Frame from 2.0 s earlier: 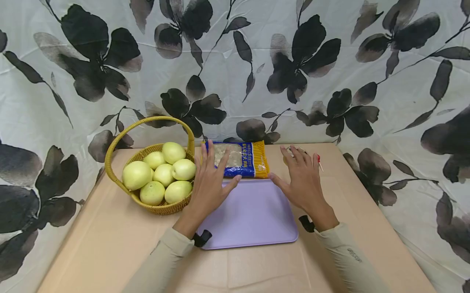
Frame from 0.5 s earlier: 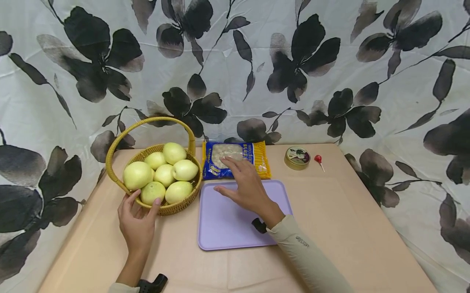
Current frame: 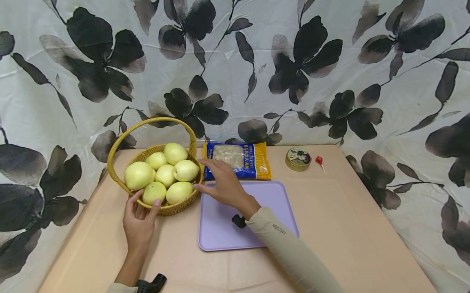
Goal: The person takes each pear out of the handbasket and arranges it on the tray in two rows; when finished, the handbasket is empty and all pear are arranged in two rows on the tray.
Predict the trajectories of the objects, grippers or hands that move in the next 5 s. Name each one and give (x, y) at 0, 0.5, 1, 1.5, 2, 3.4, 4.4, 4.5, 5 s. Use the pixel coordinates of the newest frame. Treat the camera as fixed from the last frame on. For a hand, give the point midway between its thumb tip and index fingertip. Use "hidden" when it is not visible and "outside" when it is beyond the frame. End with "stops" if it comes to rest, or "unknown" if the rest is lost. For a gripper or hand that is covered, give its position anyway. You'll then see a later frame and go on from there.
pale green pear: (187, 170) (187, 170) (185, 171) (183, 171) (190, 166) (215, 186) (211, 193) stops
right hand: (194, 174) (182, 171) (179, 170) (178, 169) (185, 164) (211, 186) (212, 192) (212, 192) (201, 183)

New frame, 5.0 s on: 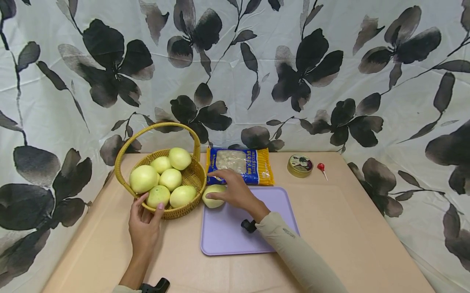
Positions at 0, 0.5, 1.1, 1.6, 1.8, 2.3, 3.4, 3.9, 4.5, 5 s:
pale green pear: (183, 196) (183, 196) (182, 197) (183, 195) (183, 195) (183, 190) (209, 177) (227, 178) (243, 188) (242, 198)
right hand: (204, 187) (184, 188) (177, 194) (176, 195) (176, 195) (176, 189) (202, 174) (221, 175) (237, 185) (236, 196)

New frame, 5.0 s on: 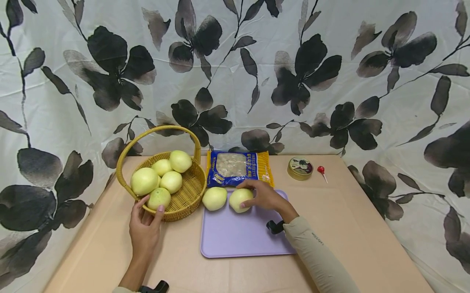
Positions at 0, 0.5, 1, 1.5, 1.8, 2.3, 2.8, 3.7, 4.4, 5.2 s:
right hand: (236, 199) (238, 199) (237, 194) (239, 192) (233, 186) (212, 180) (189, 172) (172, 164) stops

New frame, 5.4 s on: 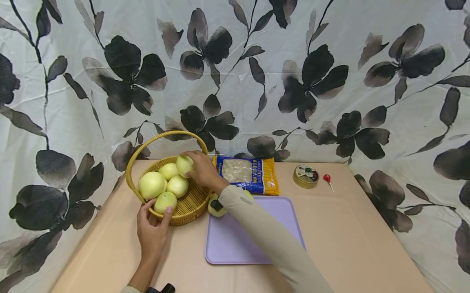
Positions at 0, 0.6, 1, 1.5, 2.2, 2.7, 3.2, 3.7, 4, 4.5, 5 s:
pale green pear: (185, 166) (192, 170) (203, 174) (221, 178) (250, 186) (265, 195) (266, 204) stops
right hand: (179, 165) (187, 169) (200, 172) (219, 177) (248, 185) (265, 193) (265, 202) (265, 202) (266, 199) (250, 189) (215, 188)

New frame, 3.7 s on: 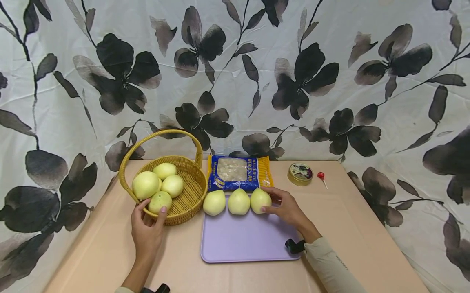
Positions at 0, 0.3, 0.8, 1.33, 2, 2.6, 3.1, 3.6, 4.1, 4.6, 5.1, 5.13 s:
pale green pear: (146, 186) (146, 186) (146, 186) (146, 186) (146, 186) (146, 186) (146, 186) (147, 183) (158, 179) (174, 181) (188, 185) (189, 185)
right hand: (260, 200) (261, 196) (245, 186) (210, 186) (169, 185) (149, 180) (143, 178) (140, 180) (152, 176) (169, 178) (185, 181) (186, 181)

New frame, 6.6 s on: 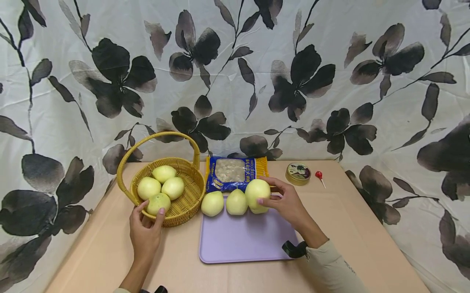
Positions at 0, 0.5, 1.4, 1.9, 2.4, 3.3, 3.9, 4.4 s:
pale green pear: (258, 194) (278, 199) stops
right hand: (258, 190) (278, 194) (279, 195) (279, 185) (253, 176) (196, 177) (174, 183) (168, 185)

